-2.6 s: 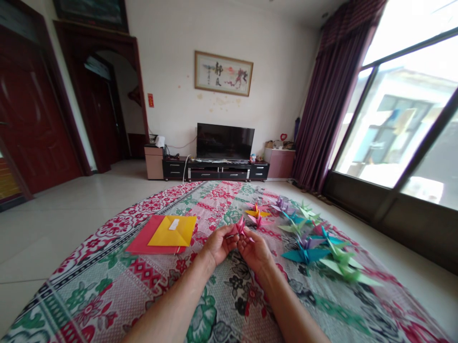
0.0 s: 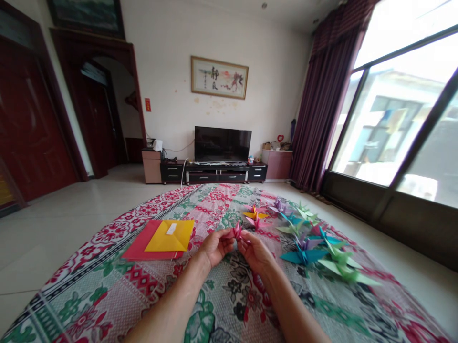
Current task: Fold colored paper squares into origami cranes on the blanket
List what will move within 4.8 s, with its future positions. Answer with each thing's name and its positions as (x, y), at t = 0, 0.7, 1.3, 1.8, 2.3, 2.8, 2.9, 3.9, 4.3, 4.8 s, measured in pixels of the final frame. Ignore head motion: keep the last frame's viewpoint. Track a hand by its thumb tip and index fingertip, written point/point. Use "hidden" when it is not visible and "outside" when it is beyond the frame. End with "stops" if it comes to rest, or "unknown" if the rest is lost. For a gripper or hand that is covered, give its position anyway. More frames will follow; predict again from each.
pink origami crane: (238, 232) (237, 232) (235, 235) (233, 237) (232, 241) (233, 240) (233, 240) (236, 238) stops
right hand: (242, 233)/(244, 231) (242, 231)/(242, 230) (239, 234)/(241, 233) (238, 232)/(236, 236) stops

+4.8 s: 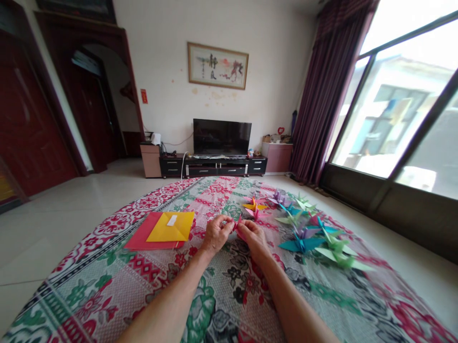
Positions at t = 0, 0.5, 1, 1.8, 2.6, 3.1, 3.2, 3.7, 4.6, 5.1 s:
pink origami crane: (237, 227) (239, 229) (240, 230) (240, 230) (234, 225) (235, 225) (235, 226) (235, 228) (235, 229) (243, 237)
left hand: (234, 224)/(233, 223) (234, 224)/(234, 224) (236, 226)/(238, 226) (236, 226)/(238, 226) (231, 220)/(230, 217) (233, 221)/(233, 222) (233, 221)/(233, 223) (235, 222)/(234, 227) (237, 224)/(236, 227) (240, 233)/(239, 237)
right hand: (237, 224)/(238, 228) (239, 222)/(238, 228) (240, 222)/(239, 229) (239, 222)/(239, 228) (237, 226)/(238, 222) (239, 223)/(240, 221) (238, 224)/(239, 221) (237, 225)/(238, 225) (238, 228)/(239, 227) (246, 237)/(244, 236)

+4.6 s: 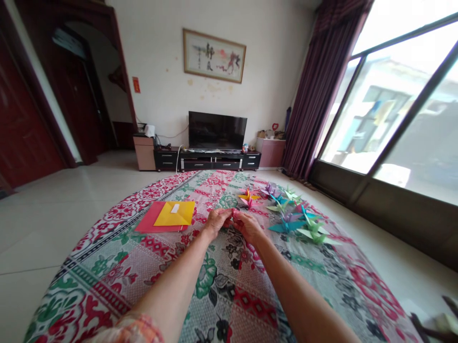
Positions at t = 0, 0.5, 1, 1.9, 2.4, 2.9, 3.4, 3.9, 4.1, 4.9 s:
pink origami crane: (233, 214) (240, 220) (241, 220) (242, 220) (242, 219) (243, 219) (243, 219) (241, 217) stops
left hand: (235, 210)/(234, 213) (238, 216)/(237, 220) (238, 218)/(237, 222) (237, 218)/(237, 222) (237, 218)/(237, 222) (237, 218)/(237, 221) (237, 218)/(237, 222) (236, 217)/(236, 220) stops
right hand: (235, 213)/(236, 213) (243, 220)/(241, 220) (244, 221)/(241, 220) (245, 220)/(243, 220) (246, 221)/(245, 221) (246, 221)/(245, 221) (246, 222)/(246, 221) (246, 220)/(245, 219) stops

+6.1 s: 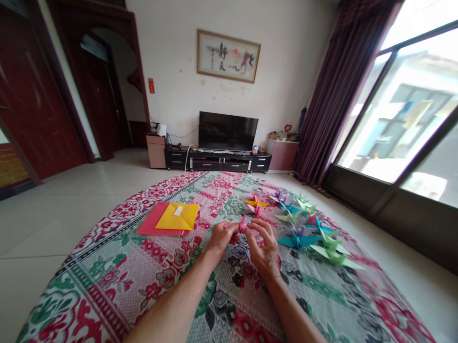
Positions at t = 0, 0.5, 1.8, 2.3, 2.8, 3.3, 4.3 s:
left hand: (240, 224)/(239, 228) (241, 225)/(240, 228) (244, 228)/(248, 227) (243, 229)/(246, 232) stops

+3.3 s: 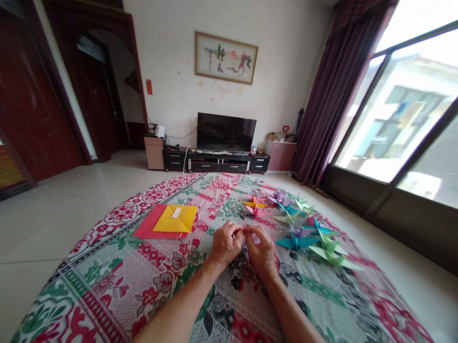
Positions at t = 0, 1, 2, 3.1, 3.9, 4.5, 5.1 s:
left hand: (241, 231)/(244, 234) (240, 230)/(243, 233) (241, 230)/(246, 228) (240, 230)/(244, 229) (238, 228)/(242, 228) (237, 225)/(241, 225) (236, 223)/(240, 223)
right hand: (247, 232)/(245, 232) (248, 233)/(244, 231) (247, 233)/(244, 230) (247, 233)/(243, 233) (247, 236)/(238, 226) (247, 238)/(237, 222) (252, 232)/(248, 221)

